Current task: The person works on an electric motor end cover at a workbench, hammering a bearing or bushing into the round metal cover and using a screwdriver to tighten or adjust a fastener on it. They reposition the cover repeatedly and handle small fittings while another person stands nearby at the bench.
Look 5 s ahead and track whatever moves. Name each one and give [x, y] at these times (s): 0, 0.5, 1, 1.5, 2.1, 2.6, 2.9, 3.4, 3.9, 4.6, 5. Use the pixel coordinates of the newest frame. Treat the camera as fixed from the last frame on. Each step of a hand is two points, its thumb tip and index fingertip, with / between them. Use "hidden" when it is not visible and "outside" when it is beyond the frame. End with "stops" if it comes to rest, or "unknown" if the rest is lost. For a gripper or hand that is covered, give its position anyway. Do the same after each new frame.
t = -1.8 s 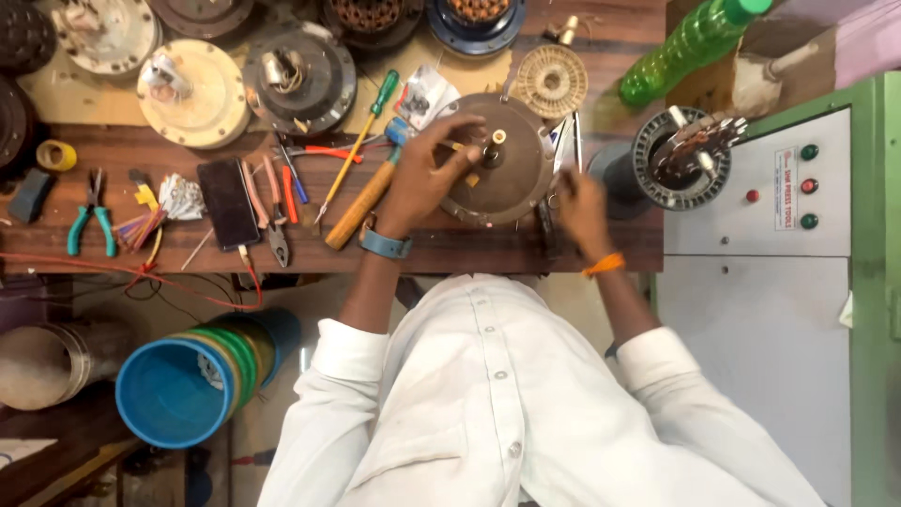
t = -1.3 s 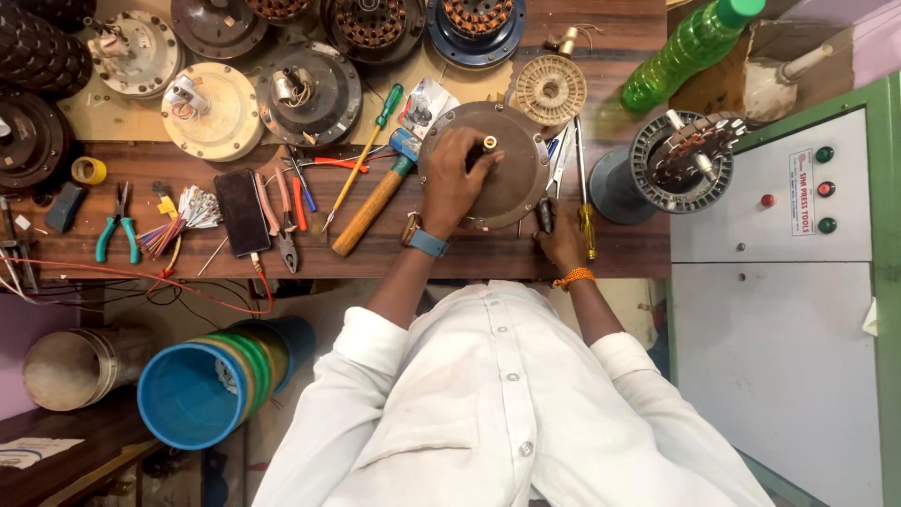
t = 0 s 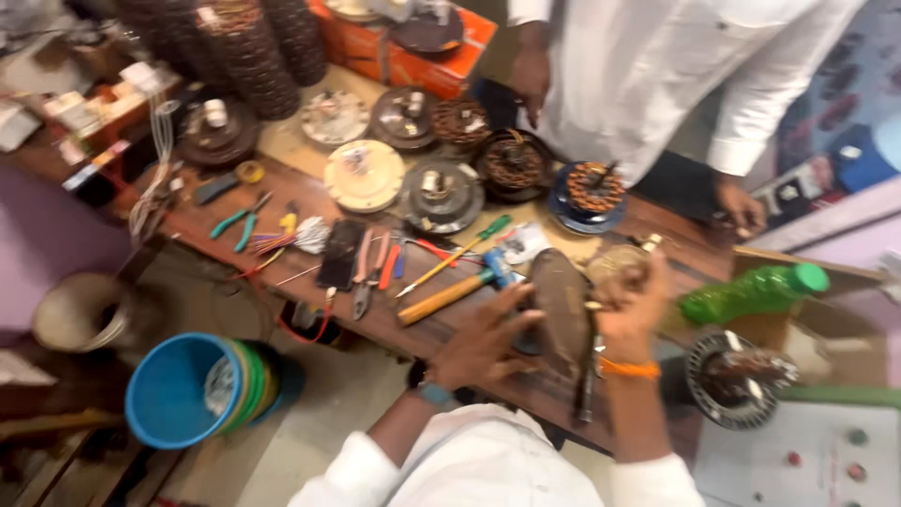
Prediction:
brown round fan motor cover with shaft: [563, 313] [699, 317] [652, 366] [650, 365] [568, 367] [621, 392] [693, 400] [592, 315] [556, 283] [598, 286] [611, 302]
left hand: [539, 367]/[541, 311] [478, 279]/[525, 291] [404, 268]/[449, 288] [406, 259]/[446, 259] [552, 376]/[584, 320] [596, 408]/[615, 324] [509, 270]/[523, 278] [444, 293]/[454, 303] [420, 298]/[428, 304] [593, 297]/[602, 267] [617, 304]/[617, 289]
right hand: [662, 244]/[643, 265] [795, 258]/[733, 277] [850, 346]/[794, 334] [809, 374]/[770, 363] [729, 368]/[688, 376] [805, 348]/[758, 343] outside/[887, 386] [725, 299]/[681, 312] [571, 265]/[572, 281] [606, 338]/[612, 331] [618, 331]/[635, 316]

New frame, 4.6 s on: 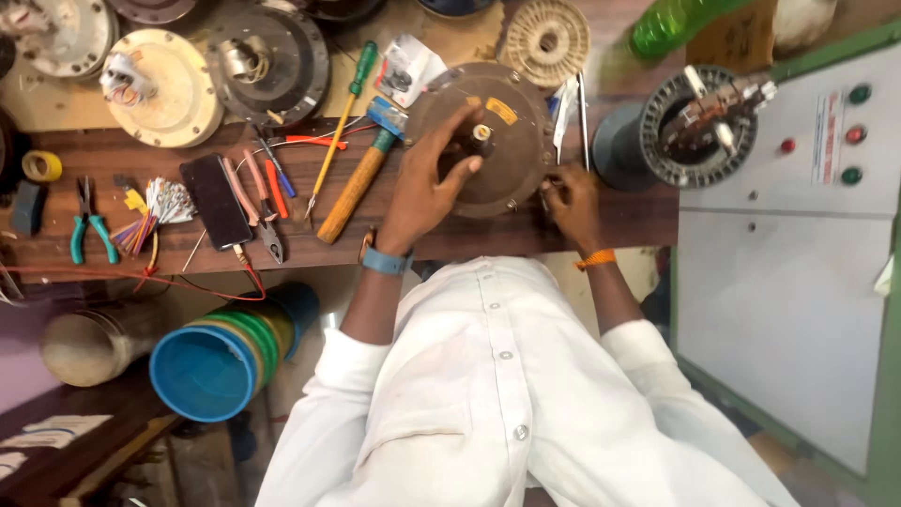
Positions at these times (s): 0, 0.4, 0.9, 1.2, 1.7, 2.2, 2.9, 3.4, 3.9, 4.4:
brown round fan motor cover with shaft: [479, 141] [513, 141] [535, 144] [531, 142] [516, 148] [495, 148] [485, 150] [482, 146] [485, 153] [488, 169]
short green-handled screwdriver: hidden hidden hidden [597, 119] [589, 140] [584, 139] [552, 150] [537, 155] [525, 157] [650, 140]
left hand: [479, 158]/[473, 111] [522, 138]/[512, 120] [544, 139]/[538, 121] [533, 142]/[539, 121] [528, 146]/[535, 128] [513, 148]/[506, 122] [493, 148]/[496, 126] [492, 146]/[494, 120] [493, 154]/[505, 123] [496, 153]/[496, 138]
right hand: [535, 171]/[539, 159] [548, 152]/[563, 120] [535, 146]/[549, 135] [624, 80]/[633, 81] [613, 154]/[601, 136] [586, 148]/[586, 134] [536, 163]/[526, 143] [529, 172]/[526, 150] [524, 172]/[520, 155] [678, 131]/[638, 128]

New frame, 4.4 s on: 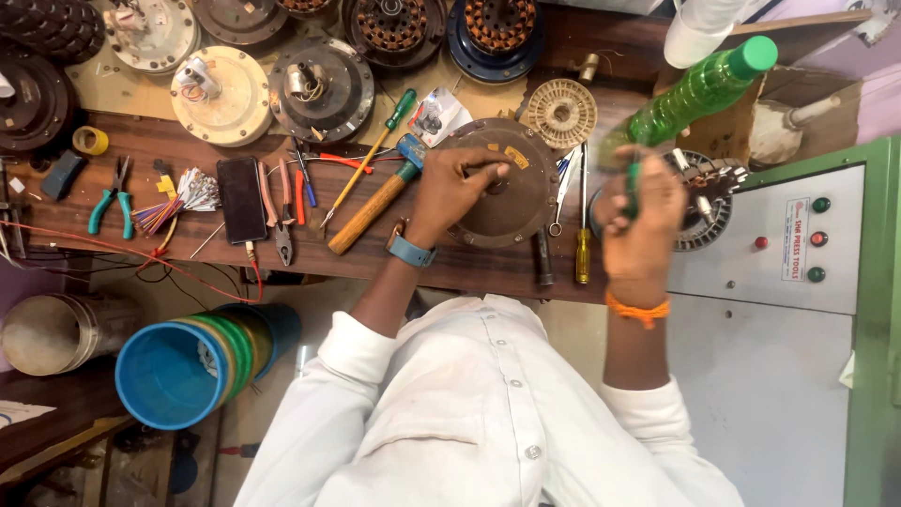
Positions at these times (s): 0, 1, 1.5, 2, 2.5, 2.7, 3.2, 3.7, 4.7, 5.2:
brown round fan motor cover with shaft: [494, 183] [491, 184] [492, 182] [487, 180] [482, 178] [479, 180] [470, 178] [462, 178] [476, 181] [472, 179]
short green-handled screwdriver: [632, 183] [534, 166] [536, 179] [530, 170] [550, 175] [525, 177] [519, 171] [535, 174] [514, 161] [538, 157]
left hand: [503, 169]/[504, 158] [498, 163]/[501, 154] [491, 153]/[496, 149] [492, 162]/[496, 153] [477, 152]/[483, 153] [473, 150]/[479, 154] [456, 163]/[456, 156] [461, 169]/[458, 141] [473, 159]/[475, 162] [463, 158]/[474, 156]
right hand: [653, 159]/[622, 157] [509, 171]/[516, 166] [499, 182]/[507, 158] [504, 165]/[508, 164] [529, 167]/[528, 165] [485, 174]/[499, 157] [490, 162]/[496, 160] [517, 156]/[513, 161] [493, 168]/[501, 160] [499, 159]/[512, 135]

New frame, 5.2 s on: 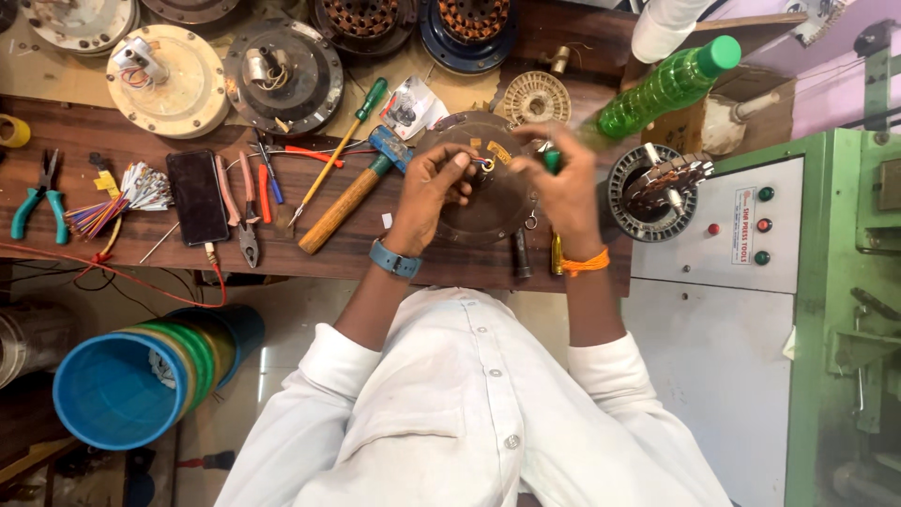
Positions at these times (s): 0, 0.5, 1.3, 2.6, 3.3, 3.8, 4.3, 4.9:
brown round fan motor cover with shaft: [477, 177] [480, 175] [479, 175] [481, 181] [508, 178] stops
short green-handled screwdriver: [550, 156] [529, 164] [518, 162] [528, 181] [520, 181] [519, 175] [522, 174] [546, 220]
left hand: [469, 156]/[478, 154] [480, 155]/[484, 152] [476, 162]/[478, 158] [496, 150]/[502, 150] [501, 170]/[504, 142] [498, 170]/[496, 163] [450, 139]/[460, 167] [511, 181]/[521, 152]
right hand: [512, 158]/[523, 134] [503, 158]/[506, 163] [491, 168]/[496, 155] [501, 175]/[508, 176] [523, 174]/[523, 177] [530, 172]/[525, 175] [534, 172]/[528, 176] [545, 218]/[559, 192]

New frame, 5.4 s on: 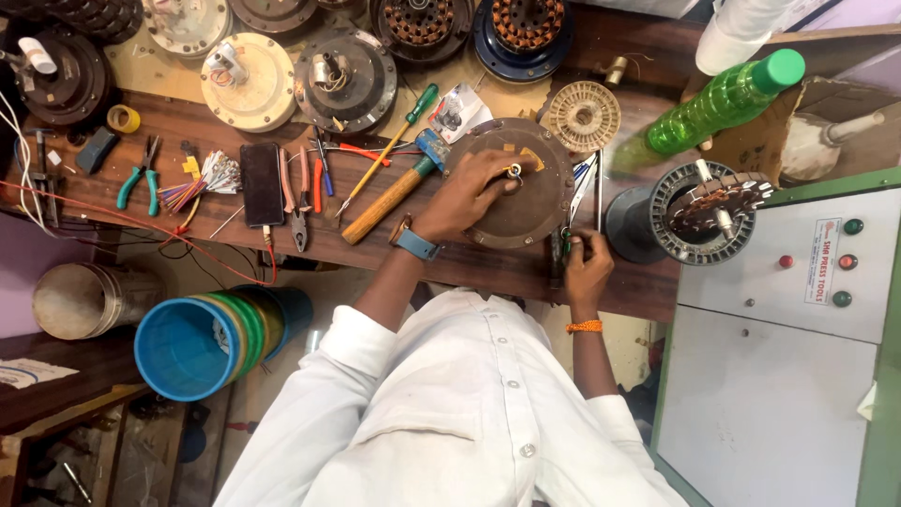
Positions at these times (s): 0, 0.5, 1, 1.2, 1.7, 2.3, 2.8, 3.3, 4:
brown round fan motor cover with shaft: [508, 183] [508, 176] [498, 170] [490, 168] [470, 164] [523, 204] [577, 205] [501, 173] [458, 183]
left hand: [514, 187]/[526, 161] [510, 175]/[520, 150] [456, 159]/[471, 171] [392, 185]/[430, 203] [401, 249]/[410, 188] [422, 149]/[461, 171] [272, 166]/[305, 172] [240, 172]/[287, 125] [301, 193]/[336, 178]
right hand: [576, 227]/[573, 221] [583, 219]/[578, 219] [531, 152]/[533, 118] [476, 123]/[475, 103] [588, 63]/[560, 61] [900, 1]/[725, 15] [740, 17]/[607, 74] [717, 83]/[637, 121] [482, 151]/[456, 133]

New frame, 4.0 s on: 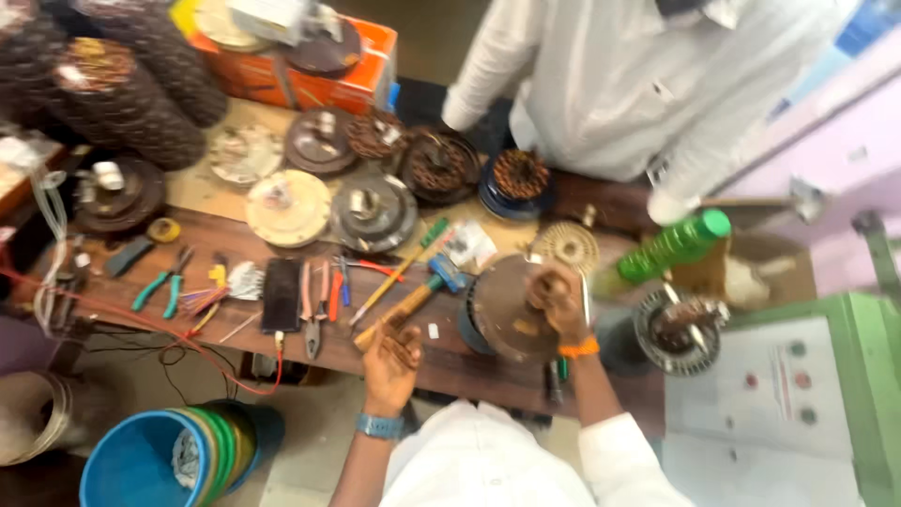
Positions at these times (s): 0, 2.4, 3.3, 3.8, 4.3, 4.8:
left hand: [372, 311]/[404, 300] [498, 338]/[507, 344] [499, 307]/[485, 284] [469, 311]/[476, 303] [447, 321]/[466, 334] [471, 340]/[477, 339]
right hand: [557, 283]/[523, 269] outside [643, 352]/[640, 325] [534, 326]/[533, 281] [514, 326]/[554, 272] [539, 287]/[507, 274]

